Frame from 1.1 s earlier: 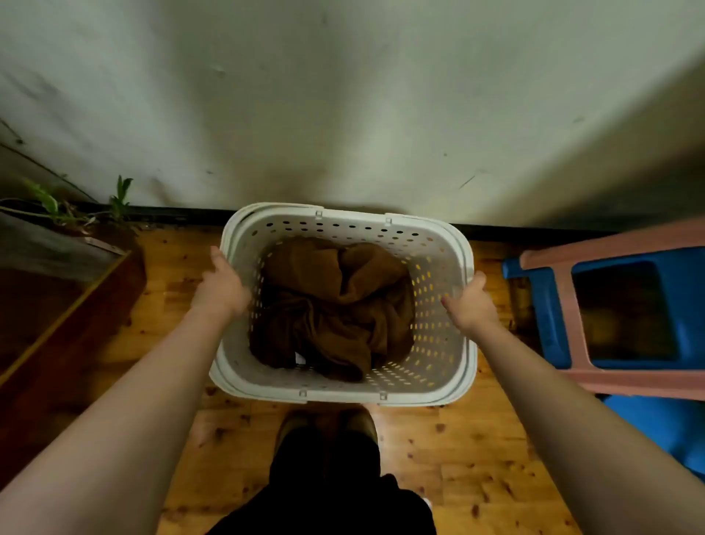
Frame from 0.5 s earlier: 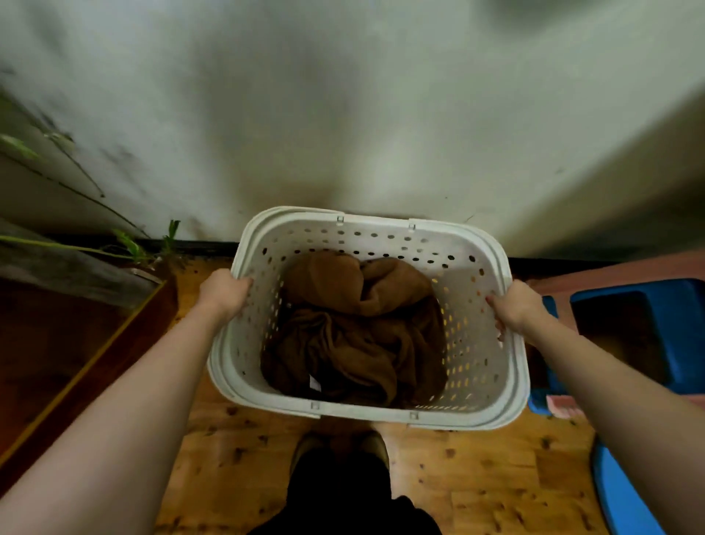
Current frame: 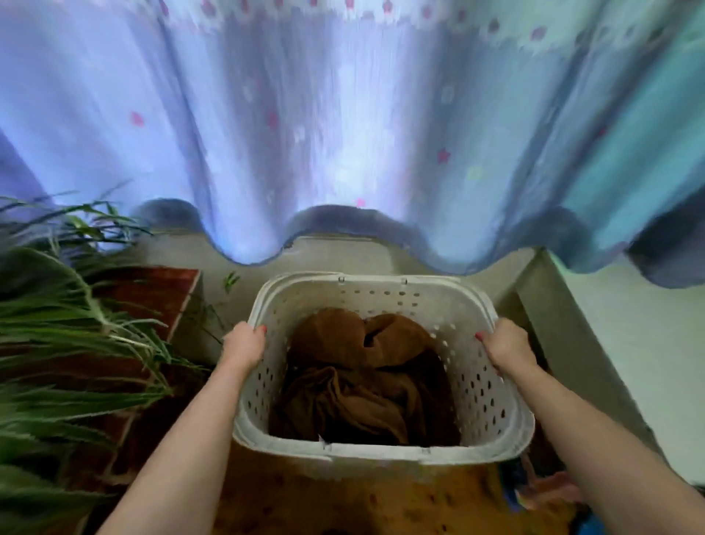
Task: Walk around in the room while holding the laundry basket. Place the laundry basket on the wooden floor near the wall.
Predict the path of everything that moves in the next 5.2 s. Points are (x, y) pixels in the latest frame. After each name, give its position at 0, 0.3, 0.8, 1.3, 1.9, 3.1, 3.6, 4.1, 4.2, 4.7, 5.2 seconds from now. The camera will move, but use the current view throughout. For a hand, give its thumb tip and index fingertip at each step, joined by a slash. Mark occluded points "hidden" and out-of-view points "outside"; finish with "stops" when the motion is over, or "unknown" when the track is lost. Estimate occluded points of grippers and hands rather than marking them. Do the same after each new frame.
white laundry basket with brown clothes: (380, 373) (390, 418) outside hidden hidden hidden hidden outside outside outside outside
left hand: (263, 324)/(254, 339) (214, 386)/(204, 397) outside unknown
right hand: (477, 332)/(486, 339) (494, 342)/(502, 342) (468, 498)/(485, 477) outside unknown

